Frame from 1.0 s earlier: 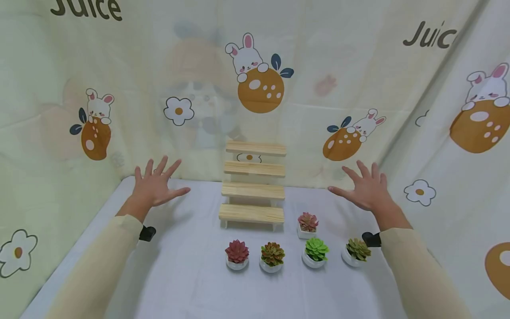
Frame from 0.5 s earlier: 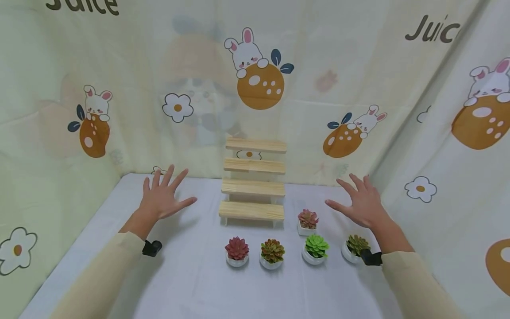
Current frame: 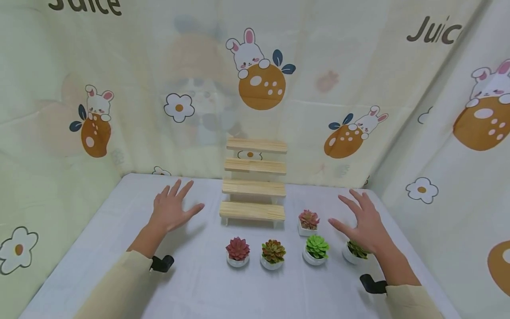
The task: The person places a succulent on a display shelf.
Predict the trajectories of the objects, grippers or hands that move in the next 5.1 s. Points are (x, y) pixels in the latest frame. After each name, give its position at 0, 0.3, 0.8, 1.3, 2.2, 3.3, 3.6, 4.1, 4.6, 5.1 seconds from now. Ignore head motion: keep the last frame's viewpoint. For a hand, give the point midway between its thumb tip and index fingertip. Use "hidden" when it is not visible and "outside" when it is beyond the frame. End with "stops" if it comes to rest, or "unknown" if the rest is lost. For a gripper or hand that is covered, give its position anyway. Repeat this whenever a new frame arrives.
olive-green succulent in round white pot: (355, 252) (355, 252) (355, 252) (355, 252) (357, 250) (356, 248) (354, 242) (345, 229) (332, 214) (317, 201)
left hand: (208, 192) (212, 194) (222, 197) (230, 203) (237, 204) stops
right hand: (341, 207) (344, 216) (353, 229) (359, 237) (362, 244) (359, 244) (356, 239) (348, 225) (336, 210) (321, 199)

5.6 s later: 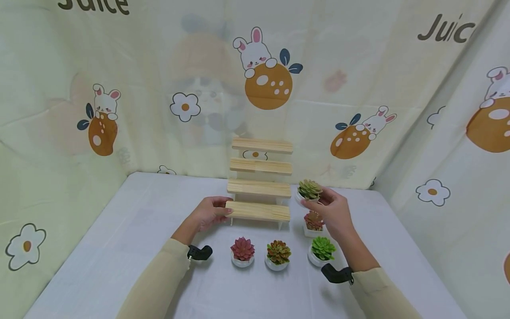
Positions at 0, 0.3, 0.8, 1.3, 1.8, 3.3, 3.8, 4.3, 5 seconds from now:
olive-green succulent in round white pot: (308, 192) (300, 186) (289, 178) (275, 168) (263, 156) (251, 136) stops
right hand: (312, 191) (304, 186) (294, 178) (281, 169) (269, 158) (258, 138) (259, 137) (260, 137) (270, 140)

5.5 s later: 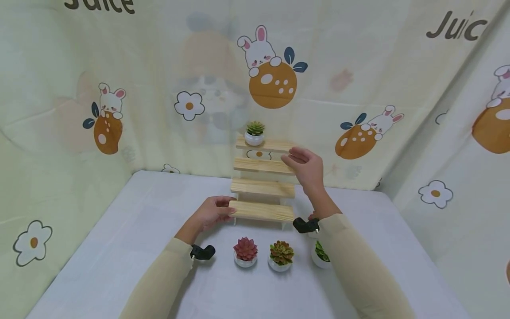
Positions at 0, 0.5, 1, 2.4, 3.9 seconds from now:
right hand: (293, 153) (310, 173) (327, 195) (330, 241) (328, 247)

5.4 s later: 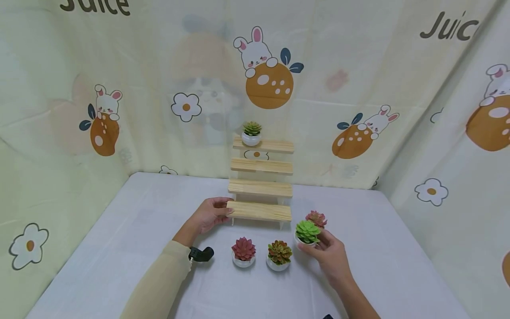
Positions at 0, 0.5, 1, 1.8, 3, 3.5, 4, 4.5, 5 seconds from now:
bright green succulent in round white pot: (307, 235) (299, 226) (292, 217) (287, 195) (279, 165) (282, 149) (283, 140) (282, 135) (281, 135)
right hand: (310, 231) (304, 222) (296, 214) (292, 194) (285, 165) (288, 150) (289, 141) stops

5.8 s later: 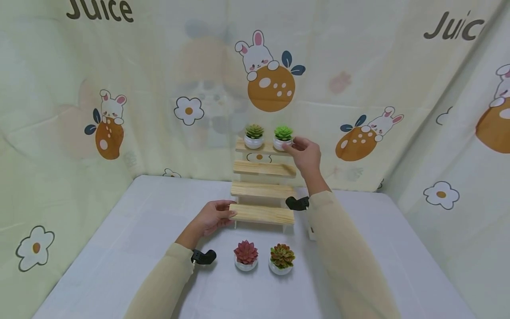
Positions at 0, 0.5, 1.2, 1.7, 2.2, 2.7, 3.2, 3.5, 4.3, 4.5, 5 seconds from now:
pink succulent in square white pot: (312, 231) (312, 231) (312, 231) (312, 231) (312, 231) (312, 231) (319, 228) (319, 228) (316, 226) (314, 224) (309, 216)
right hand: (295, 142) (310, 154) (318, 179) (322, 200) (325, 218) (327, 223) (325, 225) (325, 225) (323, 223) (322, 221) (317, 215)

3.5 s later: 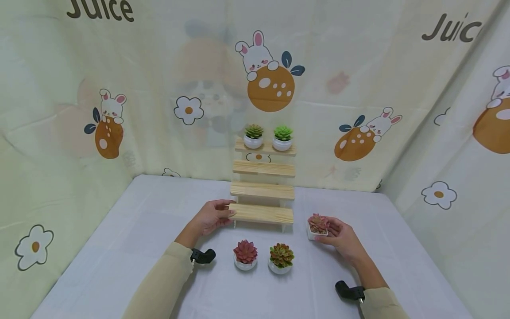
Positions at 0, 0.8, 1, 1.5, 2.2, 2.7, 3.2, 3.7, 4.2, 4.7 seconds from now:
pink succulent in square white pot: (318, 227) (316, 225) (314, 223) (309, 215) (296, 202) (285, 193) (277, 182) (267, 174) (258, 166) (255, 159)
right hand: (323, 225) (322, 223) (321, 220) (316, 214) (302, 202) (293, 192) (285, 182) (275, 174) (266, 166) (263, 160)

